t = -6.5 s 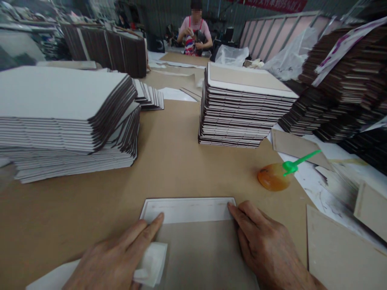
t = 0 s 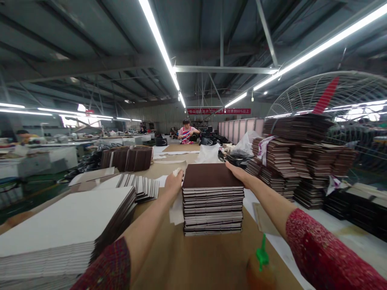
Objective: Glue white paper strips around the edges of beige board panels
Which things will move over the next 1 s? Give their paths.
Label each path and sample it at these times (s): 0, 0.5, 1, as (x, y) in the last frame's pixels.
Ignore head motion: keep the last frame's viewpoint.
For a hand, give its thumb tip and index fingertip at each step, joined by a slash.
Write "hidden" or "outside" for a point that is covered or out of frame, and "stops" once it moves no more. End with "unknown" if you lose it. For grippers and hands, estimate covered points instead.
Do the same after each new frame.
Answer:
white cloth: hidden (175, 209) outside

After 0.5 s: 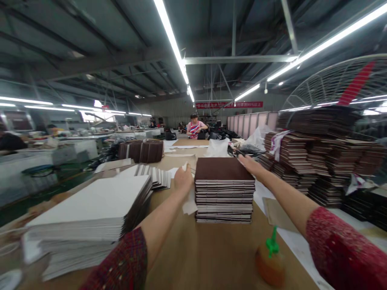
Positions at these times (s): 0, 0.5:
white cloth: (189, 197) outside
left hand: (192, 166)/(189, 166) (172, 285)/outside

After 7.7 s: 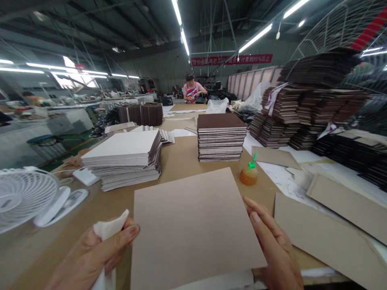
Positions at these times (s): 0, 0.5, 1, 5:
white cloth: hidden hidden (132, 224) (158, 230)
beige sheet: (190, 228) (189, 237) (196, 196) (189, 217)
right hand: (252, 213)/(245, 200) (243, 223)/(237, 205) (236, 186)/(234, 175) unknown

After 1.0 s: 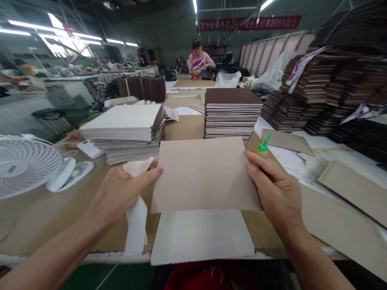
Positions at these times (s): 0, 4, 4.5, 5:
white cloth: (137, 197) (163, 204) (161, 200) (175, 218)
beige sheet: (204, 175) (194, 194) (194, 197) (198, 204)
left hand: (160, 169)/(157, 161) (161, 205)/(171, 201) (166, 197)/(170, 202) (167, 215)/(181, 201)

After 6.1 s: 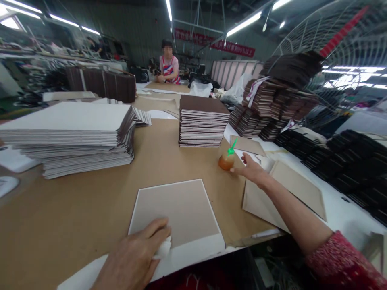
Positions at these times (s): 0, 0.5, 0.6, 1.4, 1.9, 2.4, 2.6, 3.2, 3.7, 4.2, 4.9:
glue bottle with green nozzle: (227, 161) (221, 159) (214, 162) (176, 173) (168, 175) (160, 174) (156, 173) (153, 171) (151, 170) (149, 170) (153, 168)
right hand: (233, 166)/(242, 152) (219, 166)/(220, 154) (214, 172)/(212, 160) (166, 171)/(173, 166) (160, 177)/(163, 172) (151, 178)/(154, 171) (149, 176)/(153, 172) (148, 174)/(152, 170) (148, 173)/(151, 169) (147, 173)/(148, 168) (151, 171)/(153, 167)

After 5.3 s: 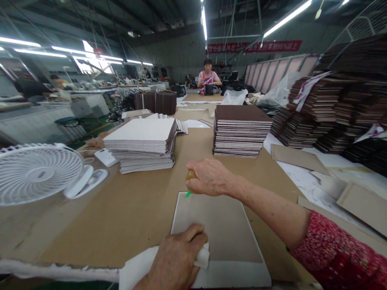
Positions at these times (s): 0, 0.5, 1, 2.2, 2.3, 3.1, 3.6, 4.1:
glue bottle with green nozzle: (192, 176) (219, 176) (250, 179) (206, 178) (202, 179) (243, 178) (211, 180) (204, 180)
right hand: (193, 180)/(193, 176) (219, 178)/(221, 177) (246, 178)/(250, 178) (203, 180)/(207, 177) (200, 181)/(203, 178) (240, 176)/(243, 177) (208, 180)/(211, 177) (201, 181)/(203, 177)

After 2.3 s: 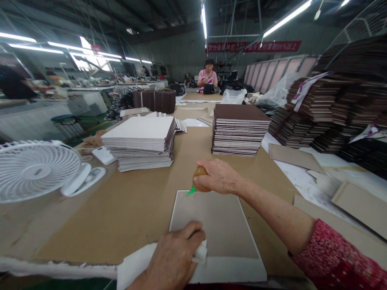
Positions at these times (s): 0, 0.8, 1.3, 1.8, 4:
glue bottle with green nozzle: (201, 177) (241, 177) (210, 178) (202, 178) (281, 169)
right hand: (198, 179)/(202, 176) (238, 174)/(241, 175) (206, 178)/(209, 175) (199, 179)/(202, 176) (277, 182)/(275, 184)

